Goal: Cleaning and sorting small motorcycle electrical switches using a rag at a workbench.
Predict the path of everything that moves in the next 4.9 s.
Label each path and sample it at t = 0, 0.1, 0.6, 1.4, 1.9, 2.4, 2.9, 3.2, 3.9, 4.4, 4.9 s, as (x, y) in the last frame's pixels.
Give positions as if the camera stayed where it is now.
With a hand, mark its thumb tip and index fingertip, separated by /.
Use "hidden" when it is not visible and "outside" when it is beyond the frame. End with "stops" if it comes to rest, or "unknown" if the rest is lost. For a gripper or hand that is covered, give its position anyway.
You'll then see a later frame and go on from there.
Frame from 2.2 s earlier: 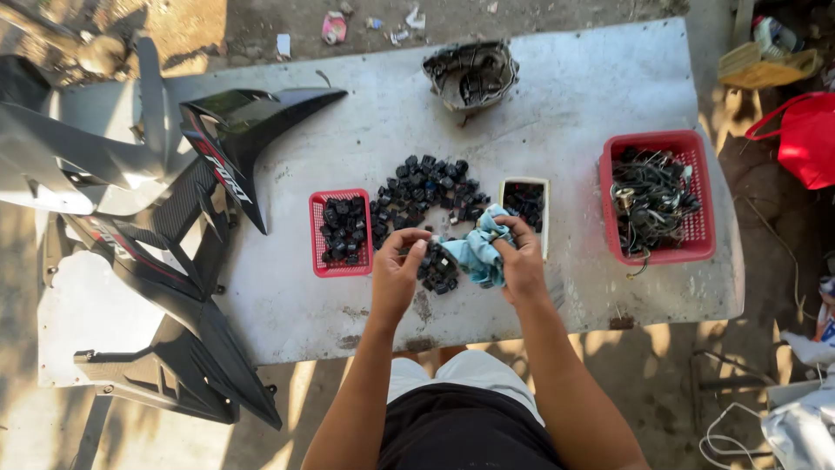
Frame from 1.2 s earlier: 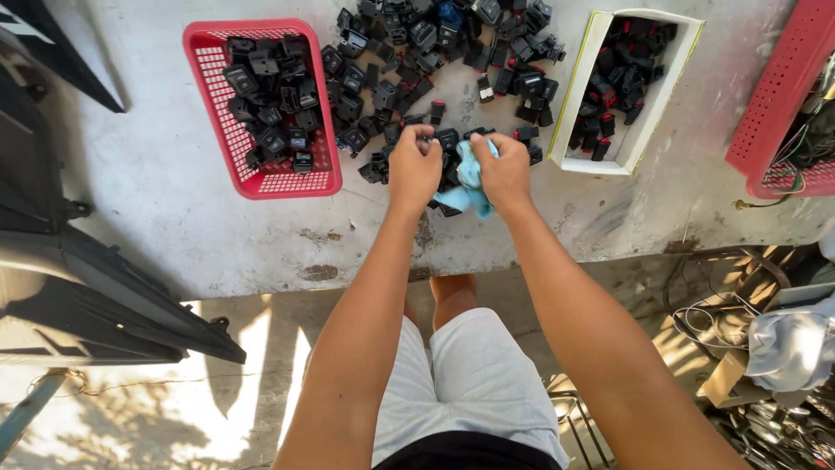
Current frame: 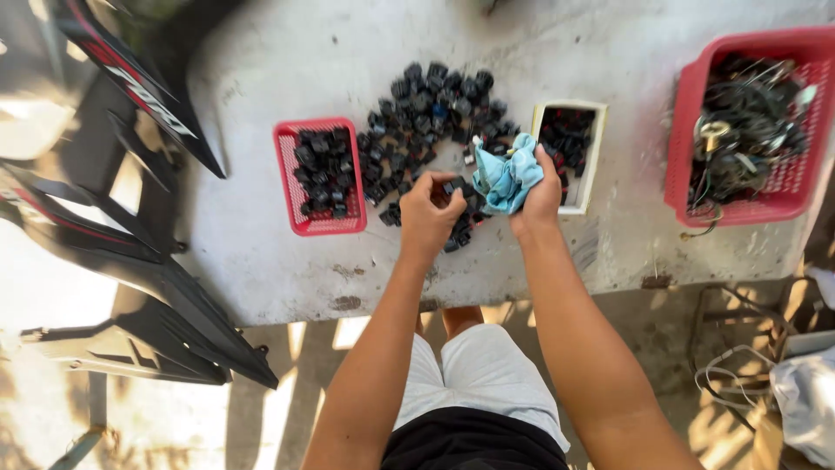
light blue rag: (506, 175) (498, 173) (504, 234) (645, 192) (541, 269) (551, 282) (675, 307) (714, 303) (589, 317) (525, 289) (503, 431)
small black switch with red button: (446, 189) (457, 191) (480, 312) outside hidden hidden hidden hidden hidden hidden hidden
left hand: (456, 191)/(453, 181) (458, 193)/(456, 178) (472, 276)/(480, 260) (595, 409)/(627, 379) (441, 429)/(481, 393) (424, 380)/(411, 380) outside outside/(652, 452) (585, 468)/(581, 423) (516, 424)/(509, 402) (477, 430)/(489, 415)
right hand: (541, 140)/(524, 147) (546, 143)/(521, 138) (467, 240)/(482, 231) (620, 204)/(587, 207) (519, 275)/(510, 251) (508, 303)/(572, 246) (638, 322)/(640, 290) (665, 321)/(690, 273) (674, 353)/(665, 274) (535, 275)/(526, 249) (522, 399)/(480, 403)

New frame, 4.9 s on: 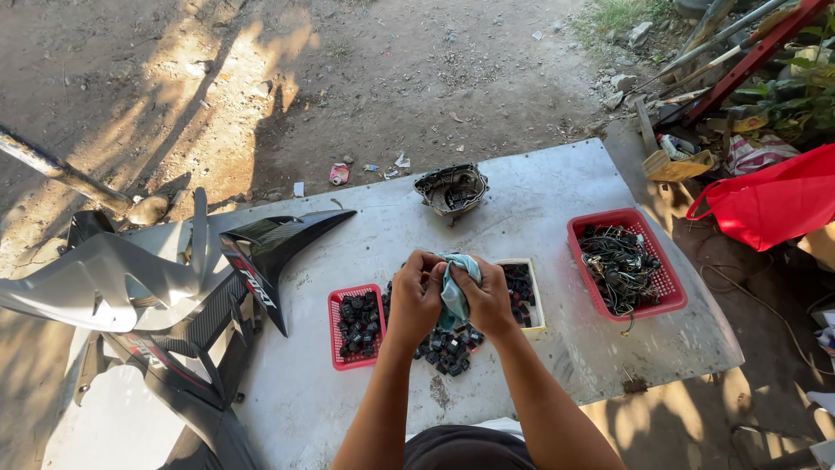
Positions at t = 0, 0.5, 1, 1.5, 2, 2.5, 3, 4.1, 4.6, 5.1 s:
light blue rag: (455, 287) (453, 277) (467, 270) (461, 276) (468, 272) (473, 275) (466, 275) (463, 266) (461, 269) (448, 275)
small black switch with red button: hidden hidden hidden hidden hidden hidden hidden (428, 259) (406, 259) (429, 261)
left hand: (442, 264)/(446, 267) (443, 263)/(445, 265) (448, 260)/(453, 258) (445, 264)/(457, 255) (462, 268)/(465, 248) (467, 265)/(465, 248) (459, 265)/(454, 243) (436, 249)/(427, 234) (407, 245)/(404, 241) (437, 262)/(379, 222)
right hand: (452, 263)/(448, 283) (452, 261)/(450, 275) (485, 242)/(476, 253) (462, 248)/(457, 253) (471, 248)/(465, 249) (472, 252)/(469, 249) (465, 252)/(465, 245) (464, 246)/(463, 236) (464, 249)/(465, 236) (445, 264)/(439, 249)

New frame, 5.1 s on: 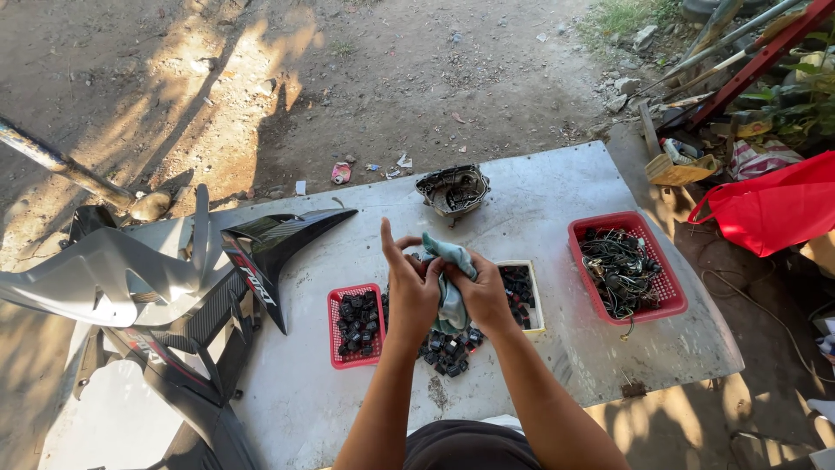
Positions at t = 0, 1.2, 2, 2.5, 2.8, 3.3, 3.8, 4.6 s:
light blue rag: (449, 277) (457, 301) (448, 298) (456, 297) (454, 301) (456, 301) (460, 299) (457, 289)
left hand: (438, 264)/(381, 222) (447, 266)/(452, 290) (431, 257)/(434, 287) (447, 264)/(446, 285) (432, 259)/(438, 282) (446, 267)/(443, 285) (450, 261)/(455, 285) (443, 250)/(448, 263)
right hand: (446, 265)/(440, 251) (465, 252)/(462, 284) (448, 266)/(444, 252) (461, 247)/(457, 270) (447, 266)/(438, 260) (461, 255)/(457, 263) (465, 246)/(463, 275) (459, 253)/(457, 263)

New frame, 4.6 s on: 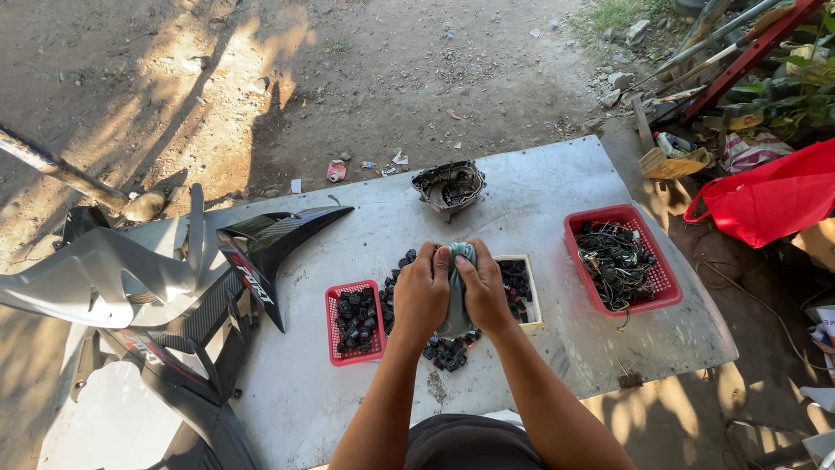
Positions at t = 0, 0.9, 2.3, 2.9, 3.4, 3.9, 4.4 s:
light blue rag: (457, 287) (467, 289) (473, 274) (474, 275) (460, 272) (472, 270) (451, 280)
small black switch with red button: hidden hidden hidden (461, 259) (453, 257) (446, 256) (427, 255)
right hand: (458, 252)/(456, 261) (469, 241)/(467, 273) (504, 233)/(488, 256) (487, 236)/(484, 265) (450, 249)/(453, 261) (493, 231)/(491, 251) (453, 249)/(450, 262)

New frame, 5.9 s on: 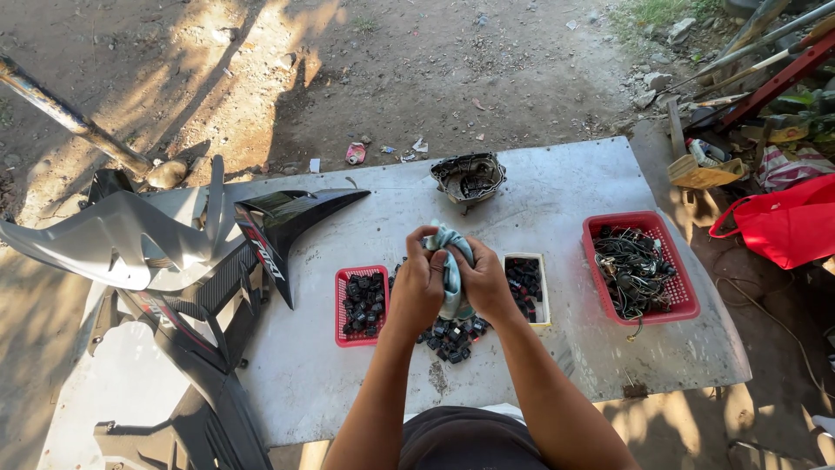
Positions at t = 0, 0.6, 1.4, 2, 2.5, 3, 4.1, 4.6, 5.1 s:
light blue rag: (450, 268) (453, 278) (463, 274) (463, 299) (467, 305) (457, 300) (444, 327) (485, 373) (532, 369)
small black switch with red button: hidden hidden (437, 265) hidden hidden hidden (428, 286) (481, 328) (528, 341)
left hand: (440, 253)/(438, 232) (437, 252)/(441, 237) (447, 262)/(449, 255) (447, 270)/(458, 256) (448, 272)/(457, 259) (441, 273)/(451, 263) (427, 293)/(420, 285) (478, 331)/(476, 322) (523, 341)/(521, 333)
right hand: (449, 246)/(441, 257) (458, 260)/(443, 251) (469, 246)/(467, 243) (471, 263)/(464, 278) (475, 267)/(477, 287) (464, 269)/(464, 286) (458, 304)/(436, 280) (496, 320)/(480, 321) (538, 339)/(534, 331)

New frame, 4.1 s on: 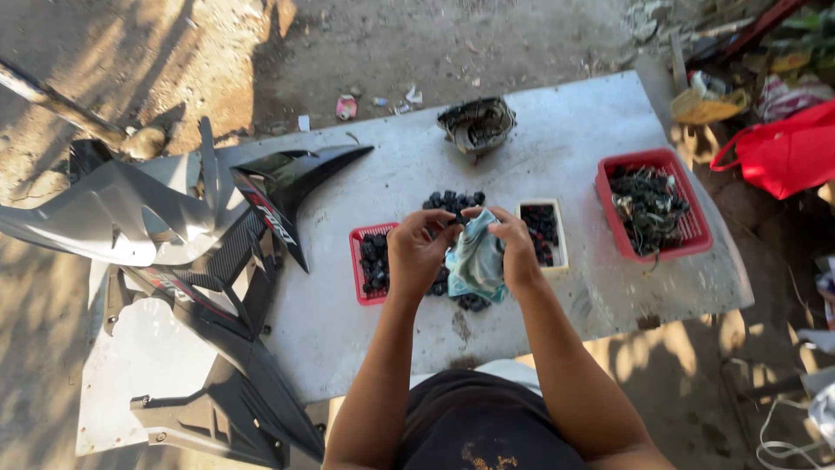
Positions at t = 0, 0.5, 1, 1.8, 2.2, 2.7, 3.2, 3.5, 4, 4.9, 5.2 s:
light blue rag: (476, 258) (511, 301) (546, 297) (550, 325) (548, 330) (533, 319) (510, 316) (507, 314) (511, 315) (514, 271) (529, 259)
small black switch with red button: (458, 219) (506, 258) (541, 272) (543, 300) hidden hidden hidden hidden hidden hidden hidden
small black switch with white button: hidden hidden (502, 268) (502, 268) (502, 268) (502, 268) (484, 266) (482, 265) (494, 264) hidden hidden
left hand: (458, 227)/(450, 219) (505, 261)/(503, 252) (536, 272)/(534, 265) (537, 304)/(531, 295) (530, 312)/(529, 310) (497, 305)/(498, 303) (483, 290)/(474, 287) (482, 288)/(471, 287) (488, 285)/(484, 281) (500, 259)/(493, 255) (524, 247)/(517, 241)
right hand: (489, 234)/(464, 214) (518, 250)/(502, 253) (550, 269)/(546, 262) (551, 303)/(551, 296) (546, 312)/(543, 309) (516, 308)/(511, 300) (487, 299)/(485, 284) (482, 300)/(481, 287) (488, 291)/(484, 287) (514, 269)/(525, 245) (529, 242)/(526, 231)

